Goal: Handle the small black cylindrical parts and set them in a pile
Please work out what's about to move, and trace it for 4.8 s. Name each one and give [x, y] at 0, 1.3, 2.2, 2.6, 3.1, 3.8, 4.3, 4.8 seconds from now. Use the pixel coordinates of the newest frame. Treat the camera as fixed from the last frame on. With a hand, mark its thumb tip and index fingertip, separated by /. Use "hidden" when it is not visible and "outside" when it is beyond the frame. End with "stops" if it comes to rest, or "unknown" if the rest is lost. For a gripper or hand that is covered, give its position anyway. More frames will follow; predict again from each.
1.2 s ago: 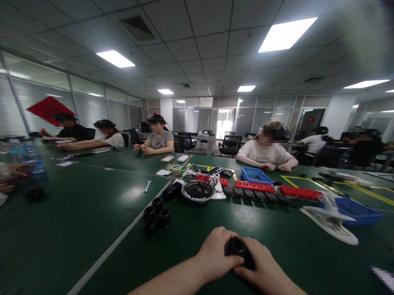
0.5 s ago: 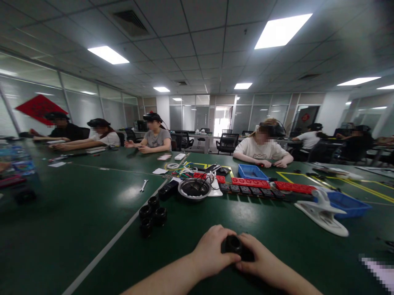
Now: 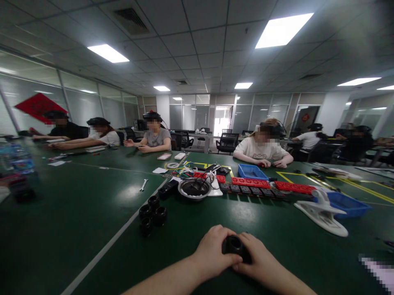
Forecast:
left hand: [240, 264]/[237, 240] [240, 263]/[236, 235] [240, 262]/[236, 235] [239, 256]/[232, 233] [239, 261]/[234, 235] [239, 267]/[236, 239] [237, 261]/[237, 242] [236, 254]/[234, 239]
right hand: [236, 265]/[232, 247] [236, 260]/[231, 243] [235, 262]/[229, 247] [230, 255]/[230, 243] [232, 257]/[229, 247] [236, 264]/[232, 249] [237, 269]/[234, 252] [231, 265]/[236, 250]

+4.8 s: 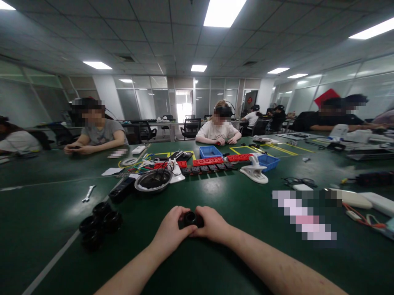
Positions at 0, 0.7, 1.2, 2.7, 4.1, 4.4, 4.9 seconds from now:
black threaded cylindrical fitting: [190, 218] [191, 220] [183, 216] [200, 216] [278, 180] [277, 186] [268, 193]
black ring nut: [198, 222] [199, 223] [204, 206] [266, 196] stops
left hand: [193, 225]/[191, 214] [193, 237]/[189, 222] [188, 224]/[182, 217] [197, 244]/[189, 244] [199, 240]/[191, 238] stops
right hand: [191, 236]/[194, 222] [187, 231]/[190, 213] [201, 213]/[201, 197] [263, 196]/[265, 193] [266, 175]/[278, 170] [270, 185]/[276, 179] [263, 192]/[268, 189]

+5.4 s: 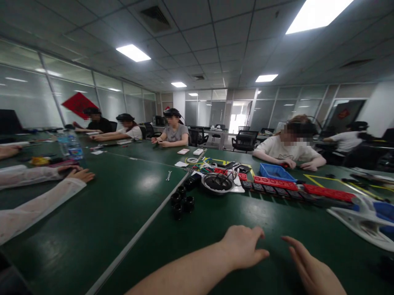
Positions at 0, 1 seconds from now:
left hand: [272, 255]/[264, 237] [194, 185]/[191, 181]
right hand: [285, 249]/[279, 236] [292, 261]/[283, 246]

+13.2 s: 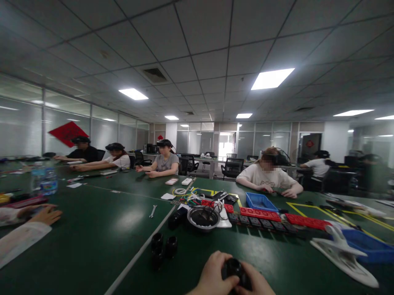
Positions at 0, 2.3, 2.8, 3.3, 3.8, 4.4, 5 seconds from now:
black cylindrical fitting with nut: [233, 270] [237, 279] [237, 279] [239, 278] [236, 278] [239, 281] [240, 282]
left hand: [235, 284]/[234, 261] outside/[237, 267] outside/[240, 271] outside/[233, 258] outside/[237, 269] outside/[239, 274] outside/[238, 274]

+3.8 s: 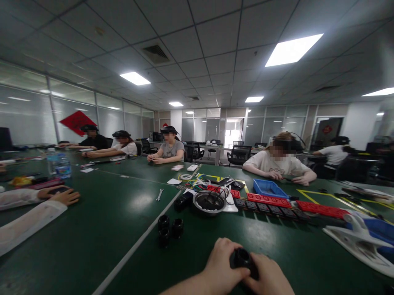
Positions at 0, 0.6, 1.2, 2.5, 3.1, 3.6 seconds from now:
black cylindrical fitting with nut: [243, 260] [246, 264] [247, 264] [247, 265] [247, 266] [245, 262]
left hand: [247, 277]/[243, 252] [249, 283]/[246, 256] [251, 286]/[245, 257] [249, 285]/[246, 261] [247, 282]/[248, 262] [247, 273]/[243, 250]
right hand: [246, 272]/[244, 268] [248, 281]/[244, 268] [248, 284]/[245, 272] [254, 289]/[248, 274] [253, 294]/[246, 271] [246, 288]/[244, 260]

